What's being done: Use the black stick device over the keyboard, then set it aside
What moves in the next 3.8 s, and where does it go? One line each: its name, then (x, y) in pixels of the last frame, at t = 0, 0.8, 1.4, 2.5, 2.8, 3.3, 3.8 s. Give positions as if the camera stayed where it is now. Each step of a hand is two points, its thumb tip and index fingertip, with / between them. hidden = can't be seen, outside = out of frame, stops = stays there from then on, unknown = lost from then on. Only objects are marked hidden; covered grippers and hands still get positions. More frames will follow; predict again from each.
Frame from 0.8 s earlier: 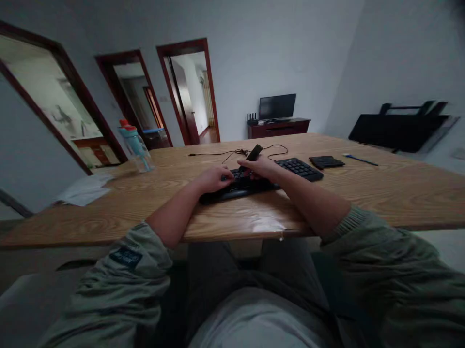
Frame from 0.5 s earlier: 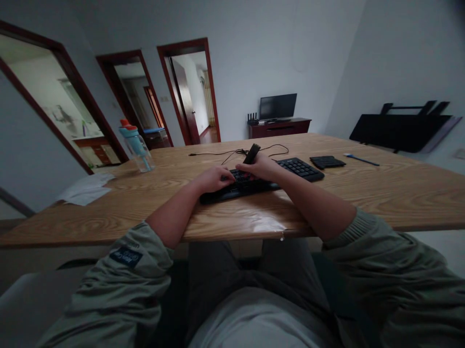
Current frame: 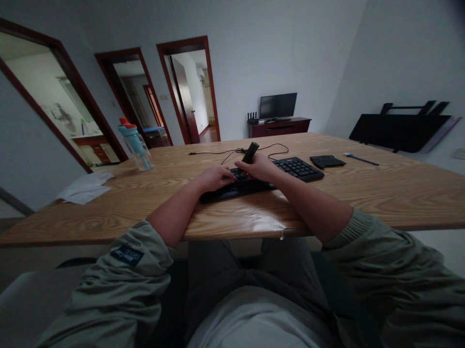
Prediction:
black stick device: (248, 157) (238, 156) (238, 155) (305, 136) (333, 129) (357, 142) (354, 144)
left hand: (233, 181)/(236, 182) (228, 182)/(231, 184) (205, 163)/(203, 170) (201, 166)/(198, 172) stops
right hand: (236, 164)/(244, 170) (229, 161)/(229, 163) (228, 161)/(227, 166) unknown

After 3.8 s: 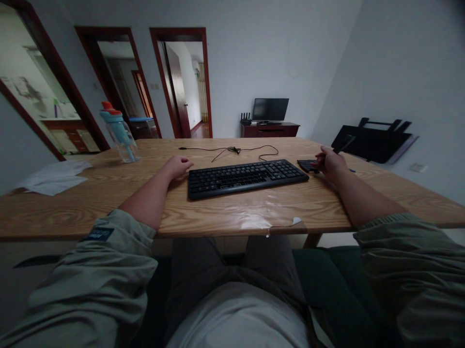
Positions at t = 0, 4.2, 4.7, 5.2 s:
black stick device: (336, 151) (320, 160) stops
right hand: (320, 148)/(318, 154) (314, 173)/(318, 172) stops

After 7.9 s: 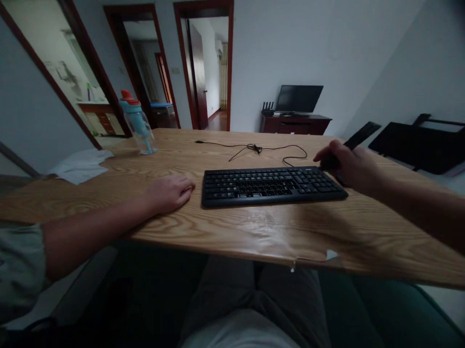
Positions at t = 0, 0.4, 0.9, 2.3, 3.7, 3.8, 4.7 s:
black stick device: (345, 153) (297, 145) (291, 120) (256, 162) (258, 164) (259, 163) (251, 161)
left hand: (190, 191)/(193, 191) (191, 191)/(192, 193) (190, 190)/(192, 188) (231, 184)/(234, 184) (231, 190)/(231, 189) (229, 190)/(232, 189) (220, 169)/(219, 170)

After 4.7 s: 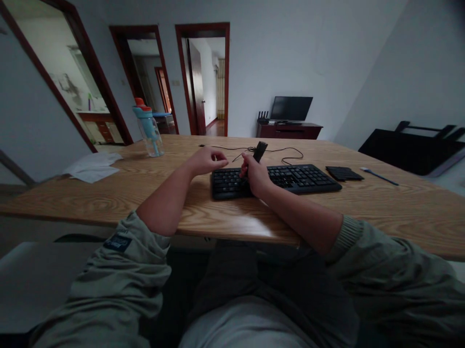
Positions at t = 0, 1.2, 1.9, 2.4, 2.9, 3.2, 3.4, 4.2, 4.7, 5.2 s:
black stick device: (256, 157) (234, 155) (250, 154) (270, 165) (264, 163) (265, 169) (266, 168) (263, 164) (268, 159) (269, 161)
left hand: (228, 166)/(227, 167) (222, 163)/(217, 170) (221, 162)/(216, 170) (226, 165)/(223, 170) (242, 184)/(242, 181) (240, 184)/(240, 183) (240, 184)/(241, 183) (242, 180)/(241, 179) (245, 184)/(246, 173) (244, 185)/(246, 178)
right hand: (243, 152)/(246, 163) (225, 154)/(232, 167) (236, 150)/(243, 162) (251, 166)/(255, 175) (246, 171)/(249, 176) (248, 179)/(245, 176) (249, 178)/(247, 176) (246, 176)/(246, 175) (249, 167)/(253, 165) (249, 169)/(253, 169)

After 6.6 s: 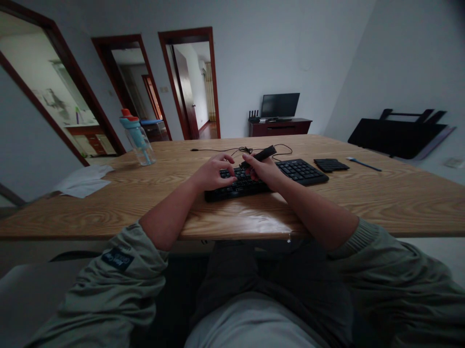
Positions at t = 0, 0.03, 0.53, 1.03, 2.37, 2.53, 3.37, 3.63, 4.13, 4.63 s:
black stick device: (259, 158) (258, 158) (259, 158) (255, 162) (255, 165) (256, 164) (256, 162) (256, 162) (253, 168) (240, 159)
left hand: (235, 178)/(232, 178) (234, 177)/(231, 177) (234, 179)/(232, 179) (233, 184)/(231, 184) (231, 186)/(234, 188) (232, 186)/(235, 188) (231, 184)/(235, 186) (232, 184)/(235, 186) (233, 186)/(235, 188) (230, 186)/(224, 179)
right hand: (242, 155)/(247, 165) (242, 155)/(247, 165) (241, 155)/(247, 165) (239, 165)/(244, 172) (240, 175)/(243, 176) (241, 173)/(244, 175) (239, 168)/(243, 173) (239, 167)/(245, 172) (238, 175)/(240, 178) (227, 157)/(231, 169)

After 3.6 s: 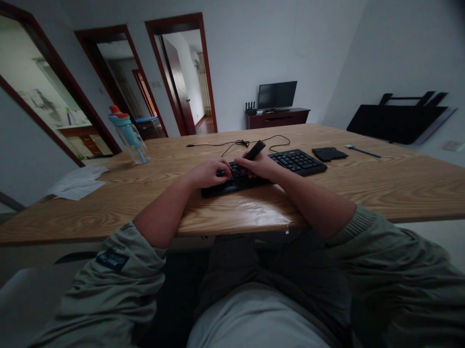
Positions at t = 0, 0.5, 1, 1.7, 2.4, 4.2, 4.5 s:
black stick device: (251, 155) (248, 162) (235, 153) (234, 152) (221, 152) (363, 137) hidden
left hand: (228, 179)/(231, 181) (228, 181)/(231, 183) (226, 180)/(220, 174) (209, 159)/(200, 166) (211, 163)/(202, 169) (206, 163)/(201, 168) (206, 162)/(200, 168)
right hand: (234, 161)/(240, 166) (233, 170)/(236, 173) (220, 151)/(226, 163) (218, 152)/(227, 164) (213, 156)/(219, 166) (349, 135)/(349, 140) unknown

